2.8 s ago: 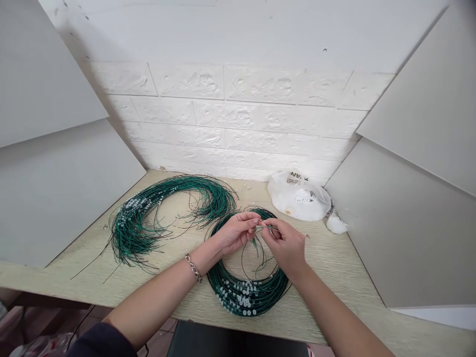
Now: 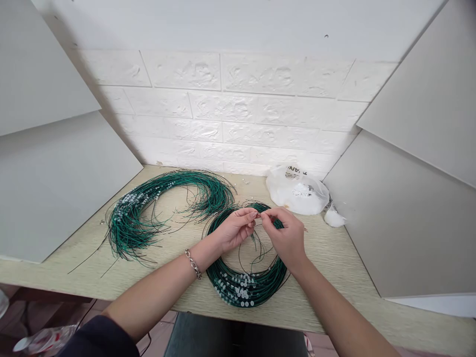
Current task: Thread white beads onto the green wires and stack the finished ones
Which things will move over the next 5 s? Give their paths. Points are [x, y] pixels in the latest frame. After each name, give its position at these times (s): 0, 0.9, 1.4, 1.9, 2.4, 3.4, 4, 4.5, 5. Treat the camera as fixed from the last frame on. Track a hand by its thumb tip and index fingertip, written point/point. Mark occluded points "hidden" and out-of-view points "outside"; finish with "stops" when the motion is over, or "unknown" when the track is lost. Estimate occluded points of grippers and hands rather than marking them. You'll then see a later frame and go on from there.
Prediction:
thin green wire: [260, 217] [258, 216] [258, 216] [255, 216] [255, 215] [245, 204] [247, 204] stops
left hand: [255, 215]/[256, 215] [255, 215]/[256, 215] [257, 216]/[257, 215] [256, 215]/[255, 218] [257, 213]/[255, 218] [241, 201]/[241, 203] [244, 201]/[244, 203] stops
right hand: [266, 216]/[263, 221] [263, 217]/[260, 222] [262, 218]/[259, 220] [259, 219]/[254, 215] [260, 219]/[257, 219] unknown

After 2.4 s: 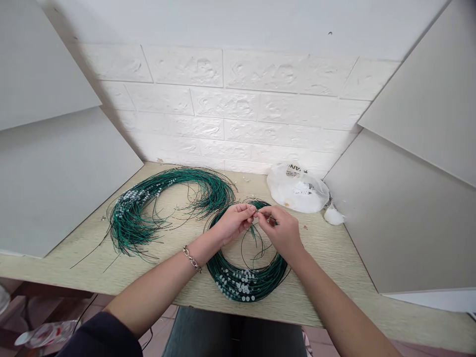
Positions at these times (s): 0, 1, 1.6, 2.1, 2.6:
thin green wire: [257, 212] [246, 201] [248, 201] stops
left hand: [258, 210]/[256, 215] [242, 198]/[242, 200] [245, 198]/[245, 200] stops

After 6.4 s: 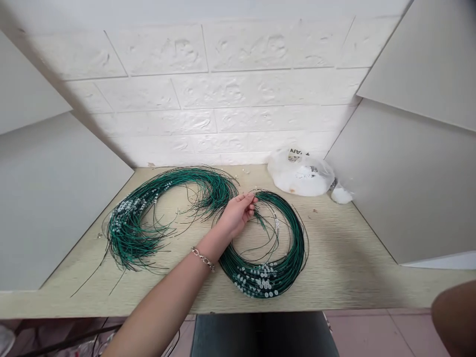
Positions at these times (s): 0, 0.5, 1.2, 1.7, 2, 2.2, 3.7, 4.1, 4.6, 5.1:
thin green wire: [258, 196] [256, 189] [247, 191] [248, 194] [210, 163] [191, 164] [106, 208] hidden hidden hidden
small bunch of white beads: [277, 222] [265, 199] [251, 192] [241, 193] [125, 162] [91, 177] hidden hidden hidden hidden
thin green wire: hidden hidden hidden hidden hidden hidden hidden hidden [250, 240] [265, 203]
left hand: [255, 193]/[254, 197] [245, 183]/[244, 186] [225, 174]/[222, 178] [233, 195]/[228, 202] [117, 170]/[117, 181] [79, 194]/[81, 197] unknown

